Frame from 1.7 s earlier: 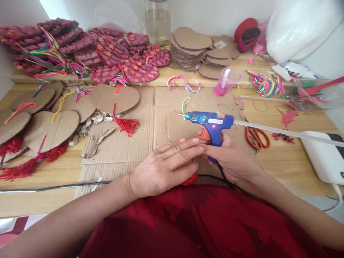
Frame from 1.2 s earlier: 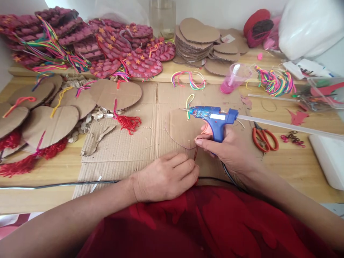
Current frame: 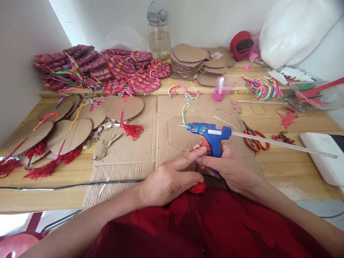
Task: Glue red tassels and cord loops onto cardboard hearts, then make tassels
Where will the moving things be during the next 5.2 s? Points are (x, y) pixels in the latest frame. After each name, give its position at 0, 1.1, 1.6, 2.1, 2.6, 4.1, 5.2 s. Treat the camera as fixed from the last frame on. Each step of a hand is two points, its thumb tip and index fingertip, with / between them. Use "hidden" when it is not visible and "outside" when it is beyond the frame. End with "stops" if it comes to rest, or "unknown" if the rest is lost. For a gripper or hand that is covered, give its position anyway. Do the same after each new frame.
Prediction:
blue hot glue gun: (212, 134) (201, 122) (196, 124) (197, 123) (196, 124) (193, 126) (193, 121)
red yarn tassel: (198, 188) (189, 175) (188, 172) (188, 172) (188, 171) (186, 171) (185, 169)
left hand: (196, 182)/(204, 183) (185, 170)/(191, 163) (184, 167)/(190, 161) (184, 168)/(189, 162) (184, 168)/(189, 163) (185, 161)/(189, 161) (190, 156)/(190, 140)
right hand: (194, 156)/(199, 150) (188, 139)/(192, 137) (187, 137)/(188, 136) (187, 135)/(187, 135) (187, 136)/(188, 135) (185, 137)/(187, 138) (187, 135)/(189, 130)

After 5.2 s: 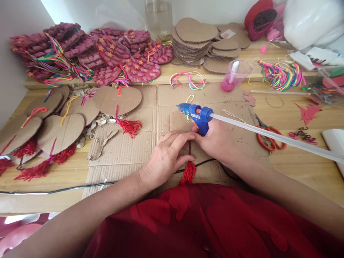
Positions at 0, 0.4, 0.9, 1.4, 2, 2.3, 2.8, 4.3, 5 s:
blue hot glue gun: (199, 116) (200, 115) (246, 122) (230, 148) (227, 146) (230, 142) (224, 148) (226, 146) (226, 139)
left hand: (194, 157)/(196, 138) (195, 158)/(196, 137) (193, 159)/(193, 123) stops
right hand: (191, 131)/(194, 127) (192, 130)/(194, 125) (235, 130)/(237, 138) (228, 152)/(237, 177) (222, 151)/(223, 166) (224, 146)/(226, 164) (221, 150)/(232, 174) (220, 149)/(227, 167) (220, 145)/(225, 159)

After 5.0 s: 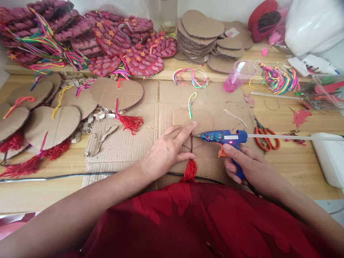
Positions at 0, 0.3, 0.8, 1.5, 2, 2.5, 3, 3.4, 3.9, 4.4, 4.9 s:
blue hot glue gun: (228, 139) (226, 142) (228, 147) (227, 149) (228, 147) (229, 148) (229, 148) (226, 146) (226, 148) (227, 139) (227, 137)
right hand: (222, 145)/(226, 158) (220, 146)/(223, 159) (223, 151)/(231, 168) (224, 154)/(238, 178) (224, 151)/(233, 170) (224, 152)/(231, 170) (222, 153)/(233, 175) (220, 151)/(228, 167) (225, 149)/(236, 176) (223, 143)/(228, 156) (221, 142)/(224, 156)

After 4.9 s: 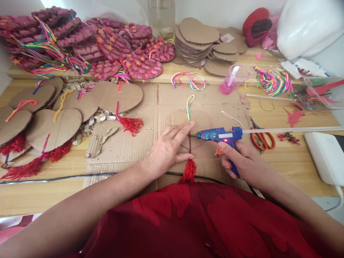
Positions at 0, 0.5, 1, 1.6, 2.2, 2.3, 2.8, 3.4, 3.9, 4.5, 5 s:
left hand: (192, 156)/(196, 124) (192, 155)/(191, 125) (192, 155)/(191, 127) (193, 156)/(189, 130) (193, 156)/(189, 130) (193, 156)/(189, 130) (192, 156)/(188, 130) (192, 156)/(188, 130) (193, 156)/(188, 131) (192, 157)/(186, 137) (192, 157)/(186, 137)
right hand: (218, 143)/(222, 155) (215, 149)/(226, 164) (213, 149)/(224, 161) (211, 147)/(222, 156) (211, 145)/(218, 149) (211, 145)/(221, 151) (218, 146)/(229, 164) (215, 137)/(214, 149) (220, 137)/(220, 147) (217, 134)/(217, 145) (220, 137)/(229, 155)

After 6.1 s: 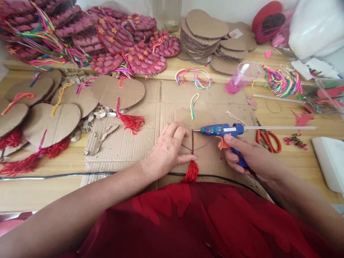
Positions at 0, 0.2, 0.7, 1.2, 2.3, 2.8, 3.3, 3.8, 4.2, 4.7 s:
right hand: (221, 135)/(229, 148) (220, 134)/(224, 146) (223, 141)/(227, 152) (220, 136)/(224, 148) (222, 138)/(226, 149) (222, 135)/(225, 146) (221, 136)/(223, 146) stops

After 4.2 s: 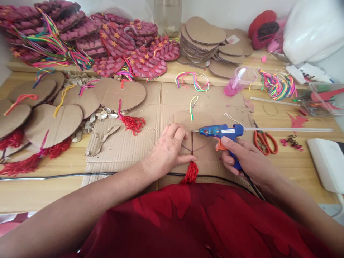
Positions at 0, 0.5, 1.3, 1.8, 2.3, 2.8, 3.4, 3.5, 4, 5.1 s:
blue hot glue gun: (226, 133) (226, 132) (227, 138) (228, 143) (228, 144) (227, 147) (229, 148) (228, 145) (227, 145) (224, 137)
right hand: (220, 136)/(220, 146) (220, 136)/(221, 146) (220, 142)/(227, 154) (222, 147)/(227, 159) (223, 149)/(221, 158) (224, 151)/(229, 167) (223, 152)/(229, 166) (223, 150)/(228, 163) (222, 149)/(228, 164) (219, 139)/(222, 151)

